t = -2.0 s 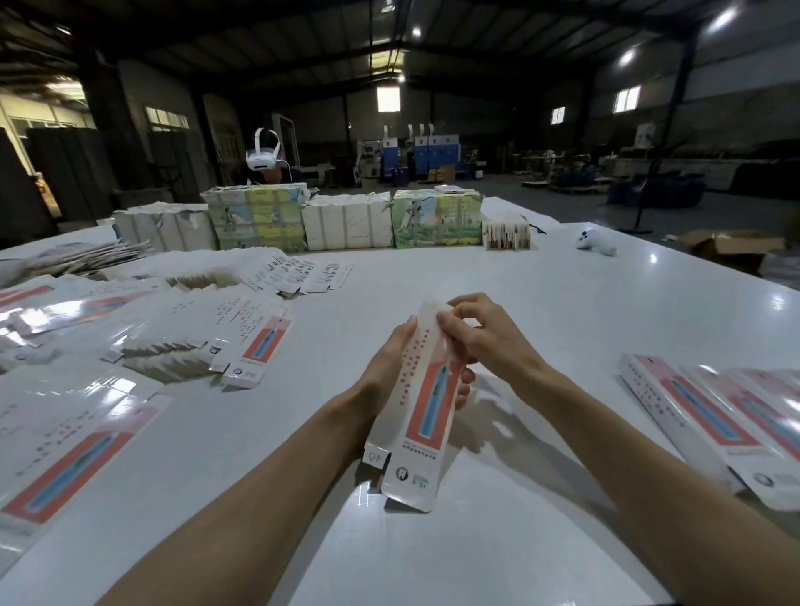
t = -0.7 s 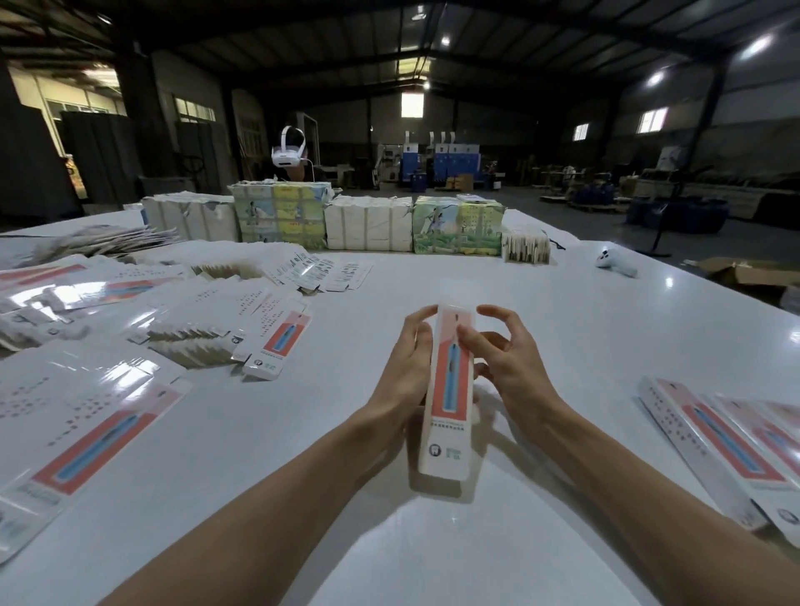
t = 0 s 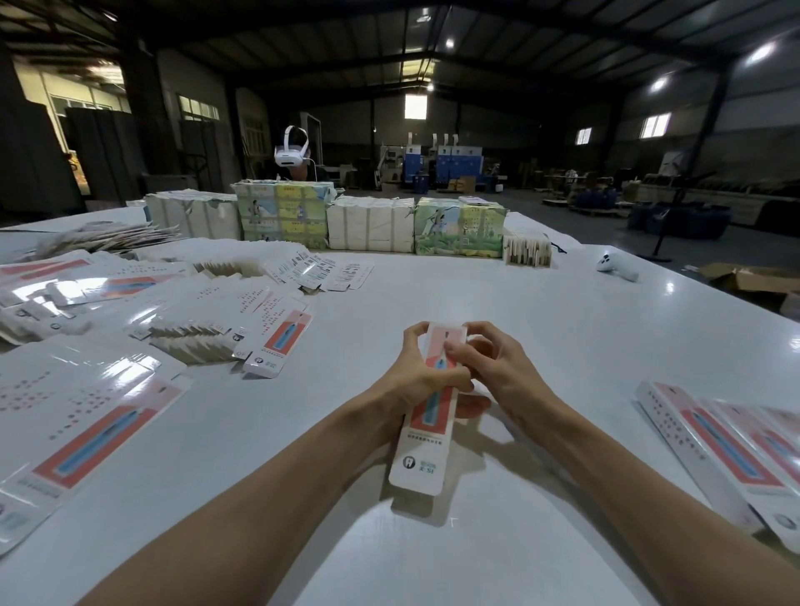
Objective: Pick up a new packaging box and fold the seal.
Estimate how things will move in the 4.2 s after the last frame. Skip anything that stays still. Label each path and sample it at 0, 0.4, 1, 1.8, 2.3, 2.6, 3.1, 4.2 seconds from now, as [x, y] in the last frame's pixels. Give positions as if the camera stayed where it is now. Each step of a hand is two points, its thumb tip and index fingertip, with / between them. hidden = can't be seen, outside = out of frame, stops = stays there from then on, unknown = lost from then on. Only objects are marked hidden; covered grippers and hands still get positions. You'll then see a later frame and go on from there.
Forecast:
white carton with red and blue print: [430, 406] [435, 411] [440, 411] [442, 416] [440, 421] [435, 420] [428, 413] [492, 381]
left hand: [469, 379]/[434, 328] [481, 392]/[449, 334] [482, 397]/[452, 337] [491, 401]/[473, 322] [485, 395]/[466, 336] [483, 394]/[462, 334] [469, 382]/[442, 334] [442, 329]/[453, 341]
right hand: [448, 340]/[450, 338] [478, 333]/[463, 332] [478, 320]/[465, 330] [483, 336]/[470, 339] [480, 344]/[470, 345] [478, 343]/[465, 343] [458, 344]/[456, 341] [474, 377]/[477, 337]

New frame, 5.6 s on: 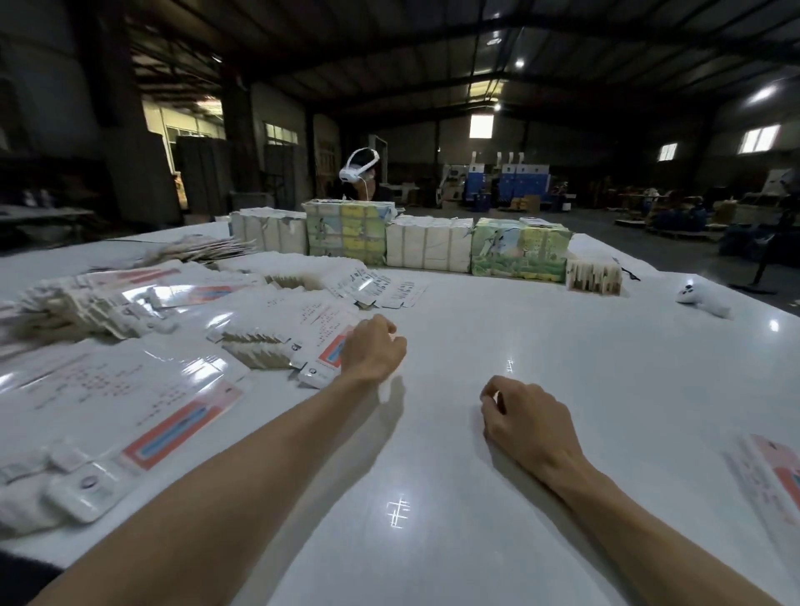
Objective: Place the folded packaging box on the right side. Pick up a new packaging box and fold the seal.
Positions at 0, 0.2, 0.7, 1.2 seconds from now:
white carton with red and blue print: [329, 350] [329, 350] [329, 349] [435, 353]
left hand: [398, 336]/[391, 327] [359, 330]/[325, 323] [345, 340]/[313, 323] [446, 329]/[447, 334]
right hand: [490, 396]/[486, 403] [491, 398]/[485, 407] [489, 398]/[480, 405] [514, 368]/[500, 366]

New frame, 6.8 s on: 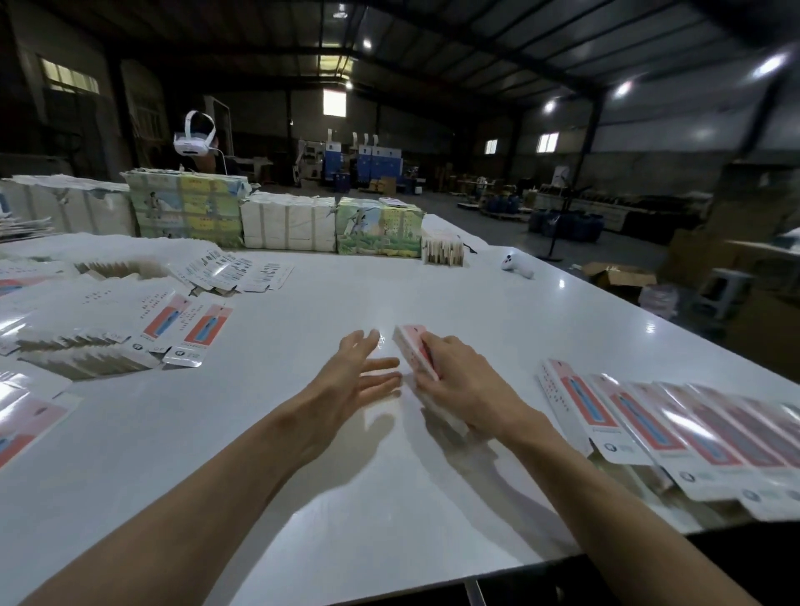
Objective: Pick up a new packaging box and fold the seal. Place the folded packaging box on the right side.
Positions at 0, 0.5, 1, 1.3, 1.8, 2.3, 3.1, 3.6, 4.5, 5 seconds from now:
white carton with red and blue print: [425, 362] [569, 405] [576, 404] stops
white carton with red and blue print: [12, 444] [12, 444] [12, 444] [12, 444] [12, 444] outside [374, 393] [362, 398] [366, 395] [353, 387]
left hand: [377, 332]/[381, 339] [390, 359]/[402, 357] [353, 353]/[360, 338] [328, 345]/[320, 344] [60, 423]/outside [26, 379]/outside [348, 317]/[381, 356] [341, 321]/[368, 355] [387, 311]/[398, 345] [341, 314]/[379, 348]
right hand: [412, 370]/[421, 353] [548, 407]/[552, 380] [383, 331]/[384, 326] [369, 355]/[358, 353] [366, 362]/[352, 364] [362, 365]/[349, 370] [382, 324]/[378, 312] [373, 329]/[370, 332] [392, 308]/[368, 309] [372, 320]/[375, 310]

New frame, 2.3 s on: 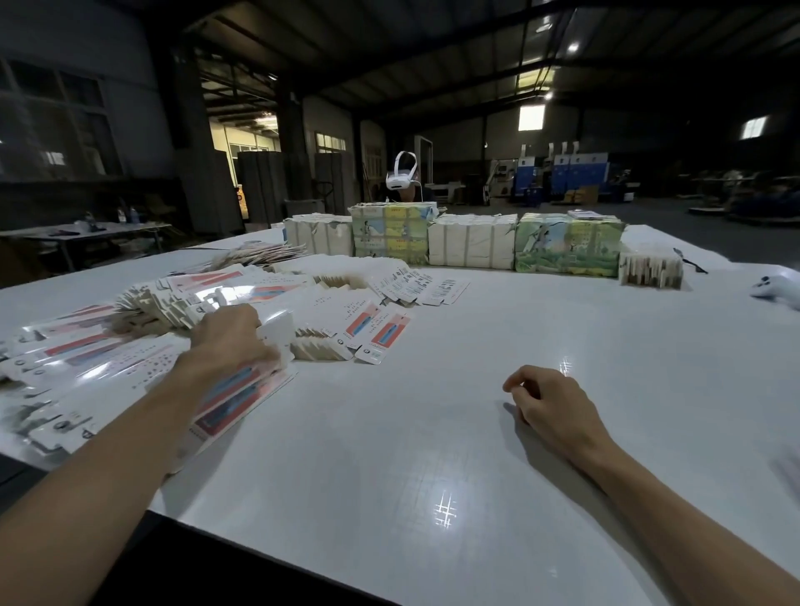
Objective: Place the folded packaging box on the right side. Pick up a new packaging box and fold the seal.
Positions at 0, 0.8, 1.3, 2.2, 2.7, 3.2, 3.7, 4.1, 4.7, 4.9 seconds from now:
white carton with red and blue print: [235, 381] [521, 422] [507, 424] [512, 422] [498, 410] [513, 403] [535, 406] [518, 408] [519, 420] [516, 420]
left hand: [277, 355]/[254, 343] [509, 338]/[541, 385] [501, 341]/[526, 381] [551, 336]/[563, 376] [501, 334]/[540, 375] [514, 337]/[548, 379] [561, 355]/[531, 320] [562, 391]/[522, 326] [573, 410]/[557, 350] [568, 412]/[554, 351]
right hand: [521, 390]/[506, 393] [547, 350]/[543, 336] [535, 353]/[533, 356] [558, 334]/[532, 332] [534, 344]/[540, 333] [544, 336]/[558, 335] [562, 330]/[566, 323] [533, 345]/[538, 327] [579, 349]/[563, 345] [576, 347]/[563, 343]

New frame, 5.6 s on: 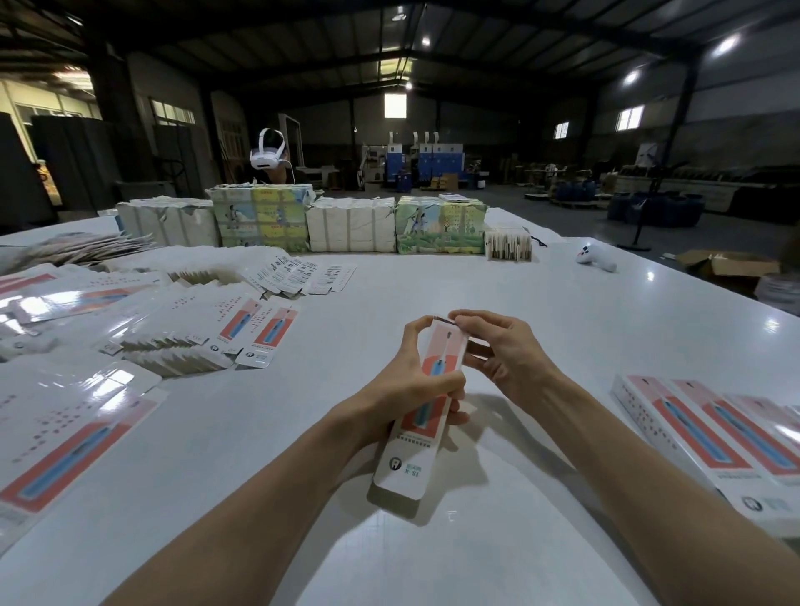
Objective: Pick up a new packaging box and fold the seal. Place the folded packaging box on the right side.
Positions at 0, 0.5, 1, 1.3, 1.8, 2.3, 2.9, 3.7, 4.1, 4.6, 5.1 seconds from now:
white carton with red and blue print: [422, 407] [422, 407] [412, 406] [421, 404] [418, 377] [531, 408] [696, 457] hidden hidden [689, 434] [689, 434]
white carton with red and blue print: [59, 460] [59, 460] [59, 460] [59, 460] [59, 460] [59, 460] [59, 460] [45, 456] [39, 455] [212, 387] [424, 413]
left hand: [468, 384]/[441, 323] [470, 383]/[443, 313] [458, 373]/[427, 321] [460, 376]/[427, 322] [406, 308]/[406, 318] [433, 340]/[433, 335] [444, 368]/[458, 360] [205, 379]/[160, 348] [122, 411]/[53, 392] [247, 330]/[230, 340] [447, 353]/[441, 377]
right hand: [461, 320]/[449, 320] [462, 325]/[447, 321] [447, 329]/[438, 325] [449, 326]/[439, 324] [399, 381]/[407, 333] [510, 404]/[512, 364] [618, 413]/[630, 361] [429, 372]/[414, 363] [430, 374]/[414, 372] [430, 368]/[415, 366] [445, 331]/[432, 317]

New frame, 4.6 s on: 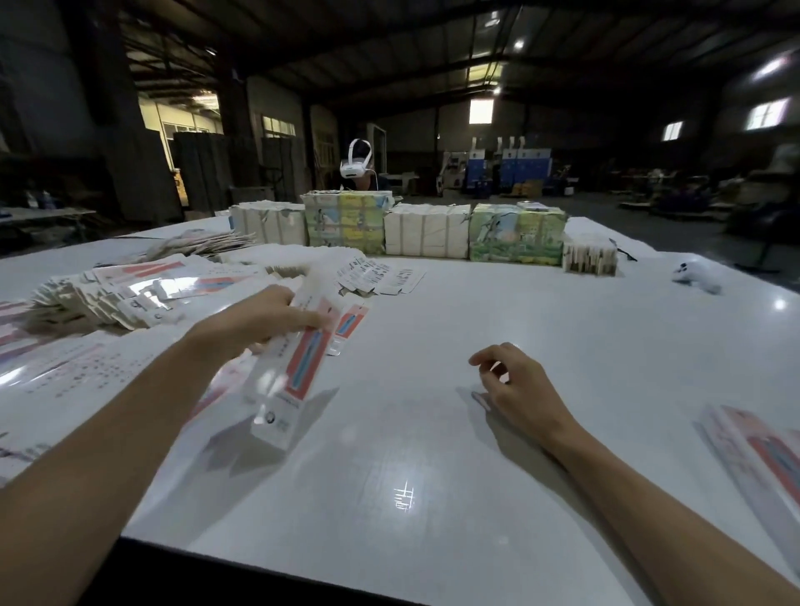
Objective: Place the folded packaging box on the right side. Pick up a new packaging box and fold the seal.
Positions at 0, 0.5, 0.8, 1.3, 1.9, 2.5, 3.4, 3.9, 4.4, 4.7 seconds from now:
white carton with red and blue print: [295, 362] [476, 412] [469, 411] [466, 413] [465, 412] [456, 389] [490, 386] [470, 397] [475, 408] [471, 409]
left hand: [325, 320]/[310, 327] [506, 360]/[498, 383] [486, 350]/[490, 369] [460, 325]/[486, 371] [477, 329]/[508, 361] [465, 316]/[493, 351] [529, 373]/[478, 310] [512, 383]/[485, 326] [520, 402]/[500, 342] [521, 396]/[498, 338]
right hand: [488, 373]/[473, 369] [505, 338]/[494, 323] [490, 346]/[479, 327] [487, 347]/[487, 348] [506, 333]/[497, 369] [488, 334]/[491, 320] [507, 324]/[508, 306] [516, 320]/[512, 327] [524, 341]/[513, 331] [528, 336]/[509, 330]

